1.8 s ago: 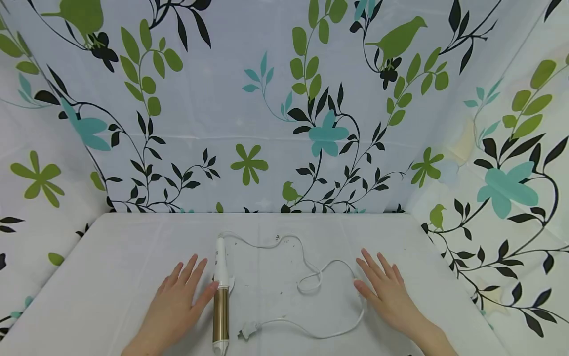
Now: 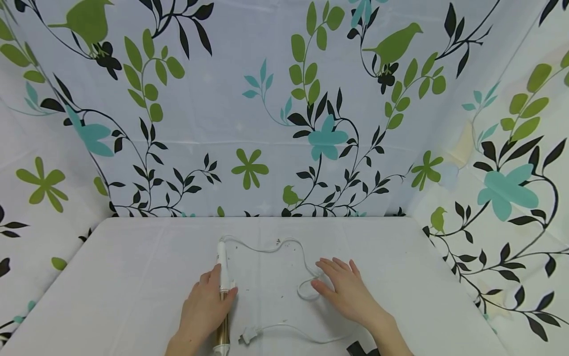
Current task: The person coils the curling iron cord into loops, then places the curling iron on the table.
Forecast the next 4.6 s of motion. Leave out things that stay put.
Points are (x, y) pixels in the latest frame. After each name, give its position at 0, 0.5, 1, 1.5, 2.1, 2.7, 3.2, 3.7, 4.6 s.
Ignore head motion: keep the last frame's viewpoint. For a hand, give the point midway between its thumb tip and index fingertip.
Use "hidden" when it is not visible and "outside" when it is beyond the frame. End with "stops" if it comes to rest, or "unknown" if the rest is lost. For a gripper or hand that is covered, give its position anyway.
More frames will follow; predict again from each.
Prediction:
white and gold curling iron with cord: (223, 289) (223, 288) (224, 285) (223, 276) (224, 272) (225, 269) (231, 269) (241, 266) (242, 262)
left hand: (224, 276) (221, 287) (219, 284) (219, 274) (221, 270) (219, 269) (221, 266) (231, 264) (232, 262)
right hand: (310, 273) (312, 271) (311, 273) (310, 275) (311, 275) (310, 274) (307, 269) (304, 259) (288, 274)

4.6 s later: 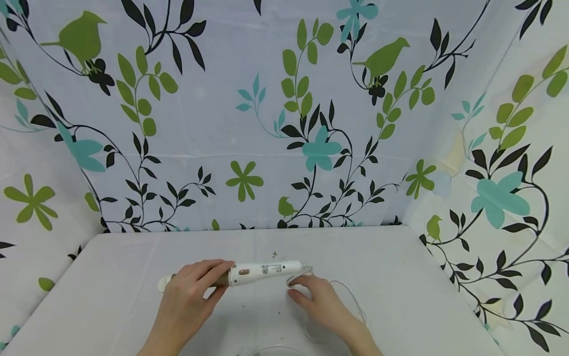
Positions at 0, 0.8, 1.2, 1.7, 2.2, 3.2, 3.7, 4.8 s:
right hand: (284, 287) (278, 303) (277, 307) (278, 304) (282, 295) (297, 267) (302, 259) (298, 262)

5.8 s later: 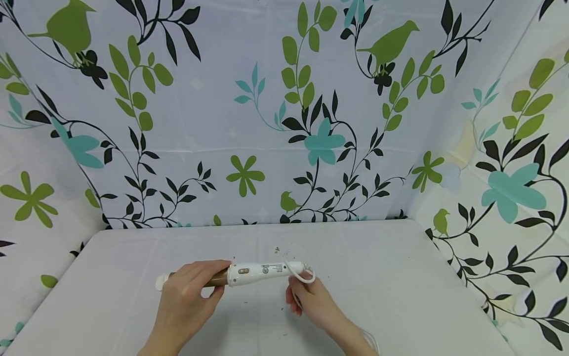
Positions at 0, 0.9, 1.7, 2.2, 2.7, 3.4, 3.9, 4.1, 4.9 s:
white and gold curling iron with cord: (233, 275) (226, 272) (227, 272) (229, 275) (229, 276) (233, 282) (233, 285) (233, 285) (237, 289)
left hand: (221, 273) (213, 270) (214, 272) (216, 275) (217, 276) (220, 281) (221, 283) (222, 283) (226, 286)
right hand: (283, 282) (279, 303) (283, 301) (281, 296) (283, 299) (288, 281) (290, 277) stops

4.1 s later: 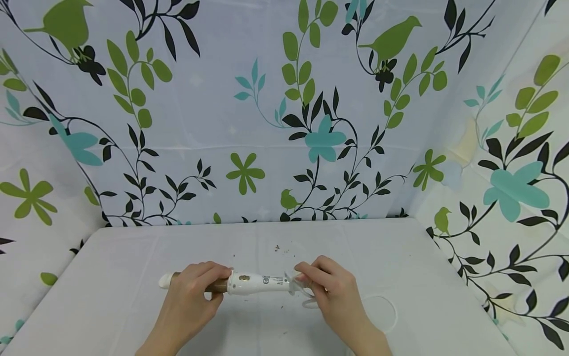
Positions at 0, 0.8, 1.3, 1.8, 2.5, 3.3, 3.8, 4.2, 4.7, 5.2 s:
white and gold curling iron with cord: (233, 284) (237, 287) (238, 288) (236, 284) (234, 282) (230, 276) (227, 275) stops
left hand: (222, 282) (225, 284) (226, 285) (224, 281) (222, 279) (217, 274) (215, 273) (213, 273) stops
right hand: (292, 274) (293, 272) (287, 275) (280, 278) (281, 281) (275, 287) (273, 300) (275, 309) (278, 320) (286, 318)

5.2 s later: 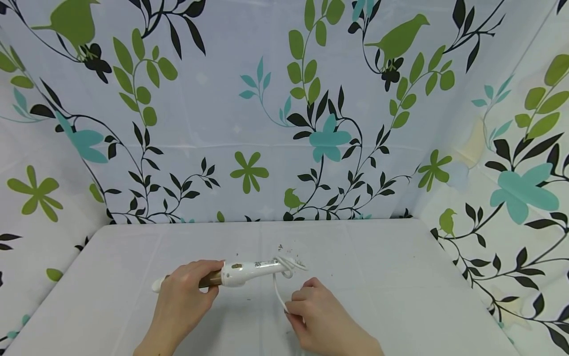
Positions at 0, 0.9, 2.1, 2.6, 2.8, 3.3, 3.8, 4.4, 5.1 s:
white and gold curling iron with cord: (227, 275) (229, 278) (235, 287) (237, 290) (235, 291) (239, 294) (239, 290) (235, 282) (234, 281)
left hand: (214, 274) (216, 277) (223, 284) (225, 288) (223, 289) (229, 291) (229, 286) (224, 280) (223, 279)
right hand: (289, 318) (290, 295) (300, 273) (300, 275) (297, 278) (294, 284) (287, 291) (296, 289) (279, 288)

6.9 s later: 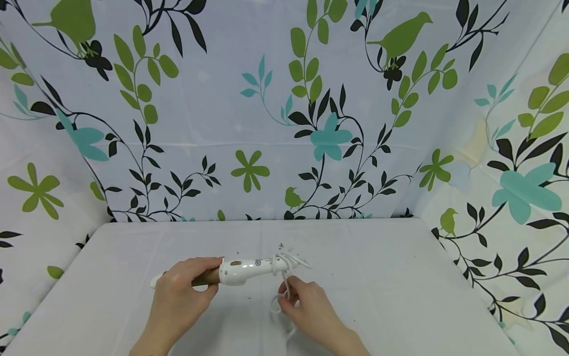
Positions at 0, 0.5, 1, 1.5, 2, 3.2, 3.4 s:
right hand: (275, 296) (269, 301) (269, 310) (271, 314) (271, 311) (281, 306) (286, 303)

